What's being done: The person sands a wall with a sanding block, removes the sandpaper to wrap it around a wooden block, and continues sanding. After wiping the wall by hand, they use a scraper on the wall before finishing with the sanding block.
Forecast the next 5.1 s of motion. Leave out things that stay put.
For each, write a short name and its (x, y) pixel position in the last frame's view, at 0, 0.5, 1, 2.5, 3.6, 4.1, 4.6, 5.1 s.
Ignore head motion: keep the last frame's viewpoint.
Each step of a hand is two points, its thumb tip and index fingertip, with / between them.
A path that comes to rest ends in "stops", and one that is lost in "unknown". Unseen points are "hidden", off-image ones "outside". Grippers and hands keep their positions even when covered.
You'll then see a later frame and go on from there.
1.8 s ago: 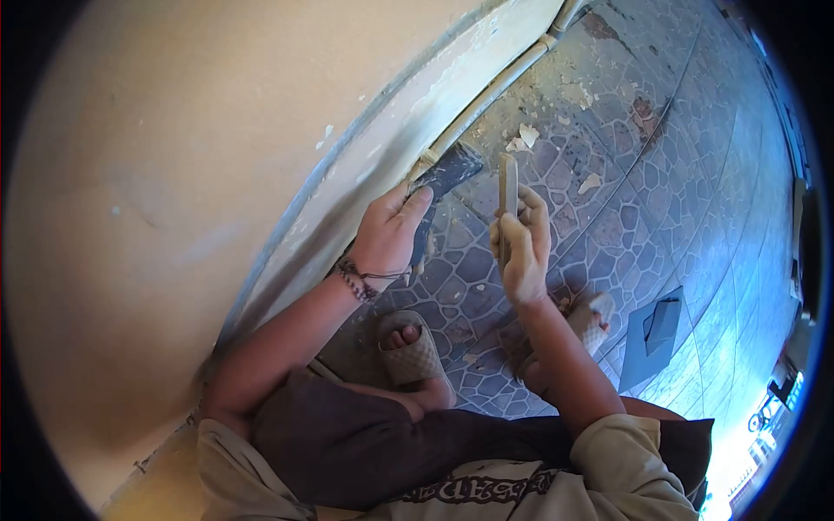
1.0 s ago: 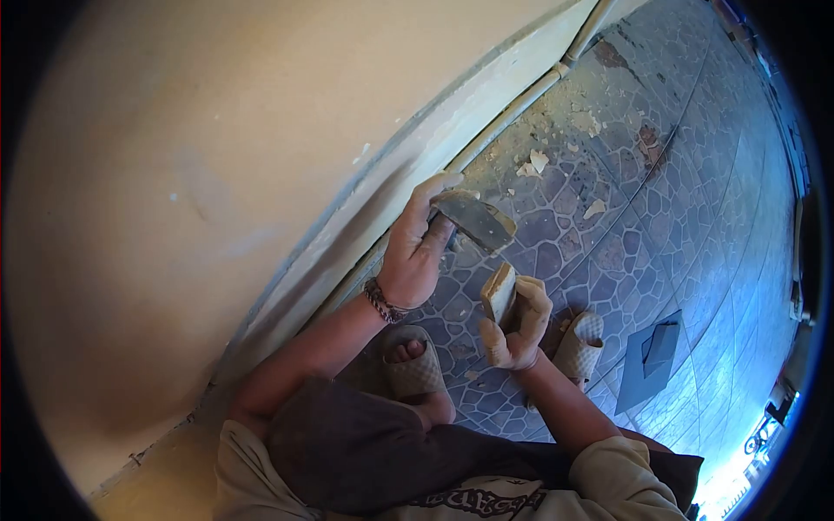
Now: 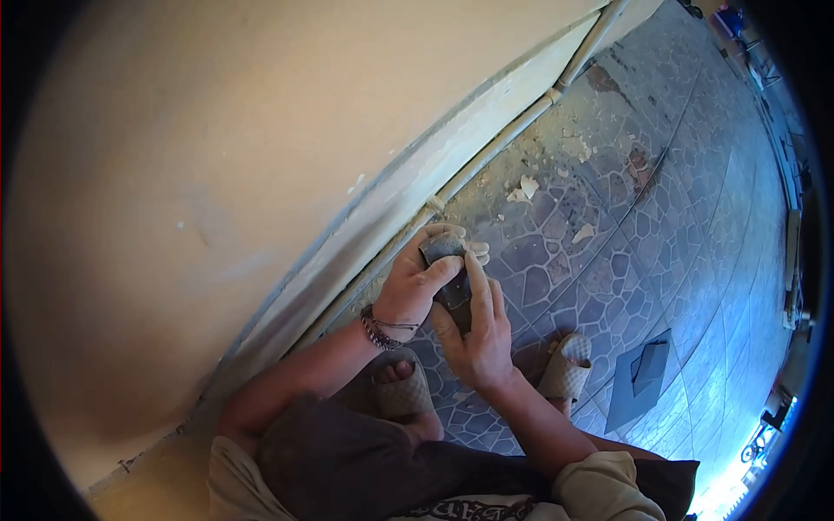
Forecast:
wooden block: (456, 305) (472, 290) (468, 311) (487, 121) (483, 123) (540, 65) (493, 105) (523, 75)
worn dark sandpaper sheet: (447, 267) (474, 264) (457, 265) (497, 113) (490, 118) (549, 62) (499, 98) (535, 68)
left hand: (455, 254)/(460, 232) (475, 299)/(466, 232) (455, 298)/(445, 253) (363, 302)/(374, 249) (374, 326)/(371, 248) (373, 329)/(375, 256) (366, 335)/(365, 262) (379, 319)/(376, 250)
right hand: (435, 309)/(476, 254) (472, 308)/(490, 247) (505, 280)/(449, 249) (482, 121)/(510, 121) (494, 109)/(500, 101) (530, 77)/(542, 68) (488, 114)/(513, 101) (516, 84)/(532, 78)

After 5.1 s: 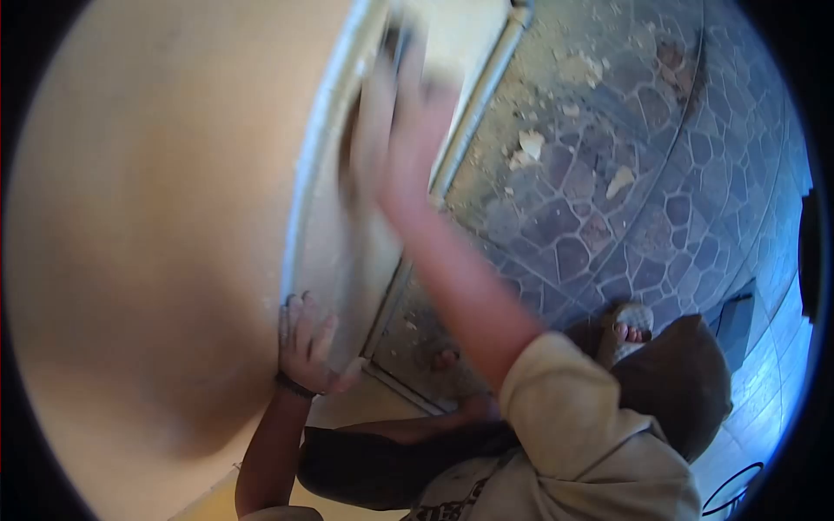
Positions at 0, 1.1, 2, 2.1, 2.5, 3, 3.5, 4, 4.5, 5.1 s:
wooden block: (382, 68) (355, 189) (344, 188) (351, 151) (332, 207) (320, 299) (352, 255) (351, 259) (431, 322) (467, 329)
worn dark sandpaper sheet: (394, 46) (366, 170) (350, 171) (357, 136) (340, 190) (327, 284) (370, 225) (355, 242) (389, 314) (413, 289)
left hand: (359, 358)/(328, 316) (357, 370)/(320, 326) (358, 367)/(318, 322) (360, 370)/(322, 325) (357, 377)/(317, 333) (350, 387)/(308, 340) (353, 383)/(307, 334) (347, 387)/(303, 340) (388, 351)/(371, 305) (396, 314)/(411, 287)
right hand: (376, 89)/(402, 59) (349, 202)/(387, 159) (336, 193)/(364, 145) (343, 195)/(372, 149) (324, 220)/(358, 175) (322, 305)/(342, 276) (359, 235)/(388, 220) (352, 268)/(374, 231) (406, 317)/(394, 291) (456, 318)/(452, 289)

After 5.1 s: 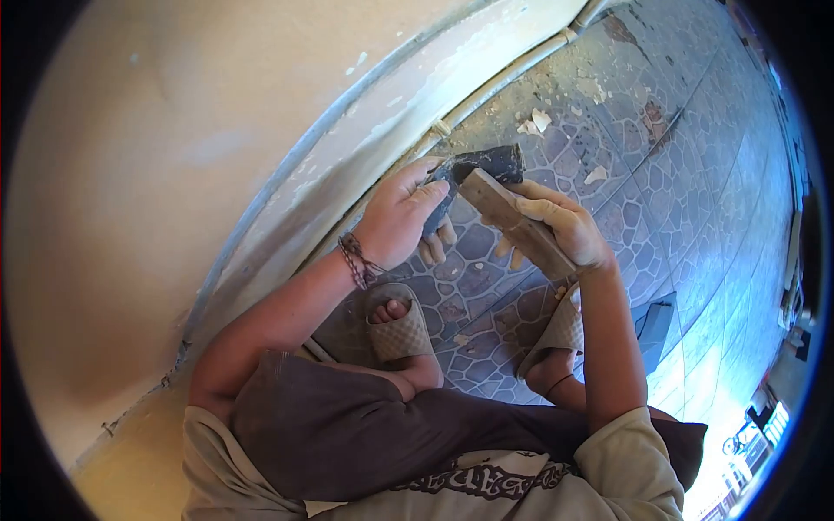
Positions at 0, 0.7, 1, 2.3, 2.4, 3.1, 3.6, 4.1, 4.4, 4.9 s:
wooden block: (516, 224) (513, 212) (492, 202) (466, 179) (476, 175) (494, 155) (516, 150) (568, 162) (540, 176) (542, 166)
worn dark sandpaper sheet: (467, 169) (446, 174) (436, 196) (405, 201) (407, 197) (424, 185) (420, 185) (425, 206) (401, 214) (436, 215)
left hand: (446, 188)/(448, 176) (447, 203)/(435, 211) (437, 223)/(437, 237) (400, 227)/(424, 214) (390, 227)/(410, 217) (412, 218)/(415, 201) (406, 210)/(414, 196) (360, 237)/(410, 214) (380, 233)/(420, 217) (380, 259)/(427, 239)
right hand: (526, 199)/(496, 187) (482, 200)/(485, 194) (457, 191)/(465, 176) (425, 181)/(435, 166) (440, 168)/(445, 153) (438, 174)/(455, 136) (465, 174)/(477, 131) (511, 188)/(538, 156) (508, 172)/(504, 155) (495, 175)/(505, 139)

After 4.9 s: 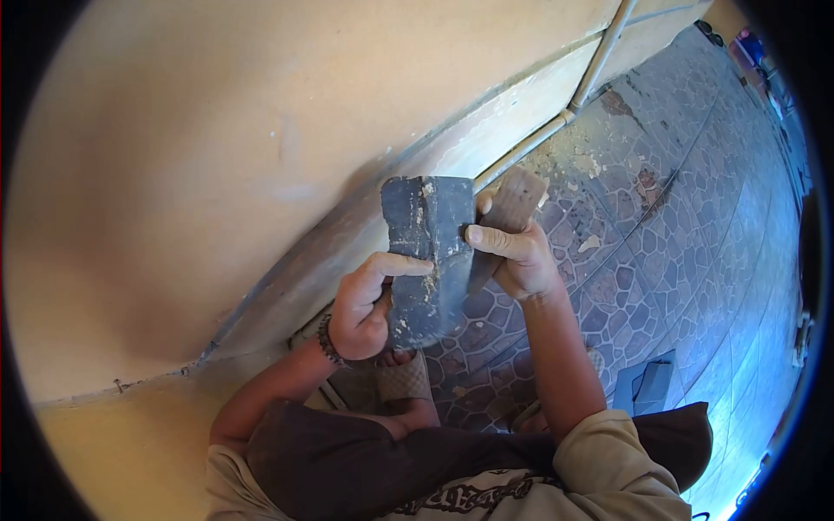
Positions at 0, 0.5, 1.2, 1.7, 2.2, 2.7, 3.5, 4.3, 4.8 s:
wooden block: (504, 227) (518, 222) (516, 232) (517, 227) (525, 229) (462, 283) (451, 246) (448, 243) (451, 248)
worn dark sandpaper sheet: (429, 258) (435, 248) (430, 237) (455, 202) (443, 244) (452, 242) (445, 300) (435, 295) (437, 302)
left hand: (389, 287)/(420, 273) (428, 280)/(407, 214) (410, 257)/(393, 210) (462, 310)/(440, 208) (421, 228)/(415, 218) (432, 240)/(432, 234) (441, 270)/(440, 219) (428, 262)/(431, 230) (417, 266)/(420, 231)
right hand: (470, 232)/(480, 209) (470, 238)/(492, 206) (472, 253)/(490, 218) (488, 210)/(498, 196) (509, 198)/(495, 209) (462, 324)/(462, 249) (454, 277)/(447, 221) (462, 271)/(461, 198) (476, 257)/(470, 226)

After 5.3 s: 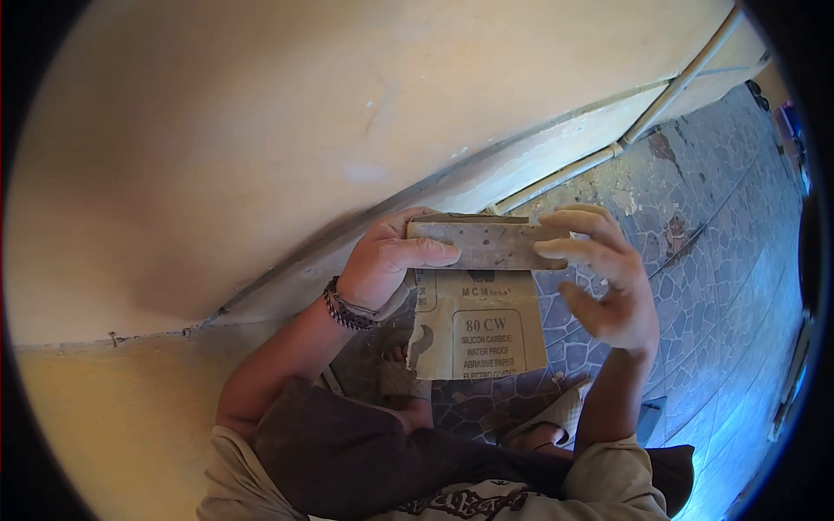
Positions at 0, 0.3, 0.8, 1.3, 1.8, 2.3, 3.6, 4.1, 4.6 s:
wooden block: (487, 245) (487, 250) (483, 245) (506, 261) (491, 262) (480, 251) (490, 237) (462, 261) (481, 262)
worn dark sandpaper sheet: (477, 306) (493, 297) (511, 265) (519, 289) (501, 296) (480, 282) (490, 237) (459, 259) (476, 251)
left hand: (449, 251)/(456, 226) (454, 242)/(463, 225) (452, 247)/(473, 226) (484, 293)/(500, 243) (453, 222)/(469, 207) (450, 227)/(452, 200) (474, 242)/(457, 237) (432, 210)/(445, 229) (437, 243)/(436, 223)
right hand: (559, 289)/(544, 249) (520, 291)/(525, 267) (515, 275)/(540, 260) (549, 273)/(566, 248) (530, 293)/(540, 254) (512, 293)/(517, 255) (542, 243)/(558, 186) (469, 297)/(467, 230) (526, 241)/(457, 252)

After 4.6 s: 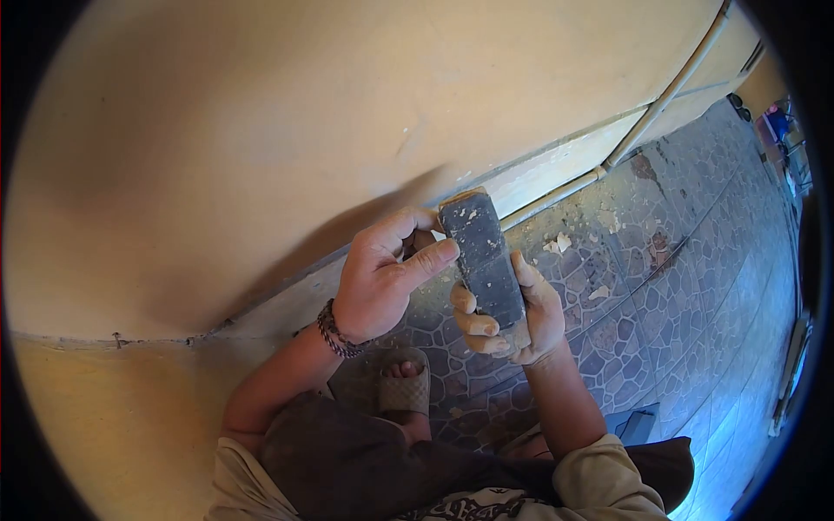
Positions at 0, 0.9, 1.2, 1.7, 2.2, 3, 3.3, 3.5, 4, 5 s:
wooden block: (486, 267) (530, 228) (490, 242) (511, 232) (475, 212) (493, 199) (493, 199) (535, 179) (463, 217) (468, 222)
worn dark sandpaper sheet: (482, 258) (537, 215) (496, 232) (515, 222) (482, 208) (497, 197) (496, 197) (544, 177) (472, 213) (485, 217)
left hand: (449, 251)/(447, 235) (443, 249)/(462, 227) (379, 280)/(405, 254) (388, 300)/(405, 256) (400, 305)/(419, 254) (398, 310)/(410, 250) (397, 310)/(406, 248) (392, 317)/(402, 252) (396, 312)/(404, 245) (392, 328)/(396, 243)
right hand: (524, 249)/(467, 259) (556, 209)/(545, 198) (509, 228)/(509, 213) (537, 217)/(521, 200) (493, 211)/(506, 205) (499, 193)/(498, 196) (493, 193)/(510, 187) (525, 182)/(524, 184) (473, 202)/(486, 197) (500, 210)/(493, 210)

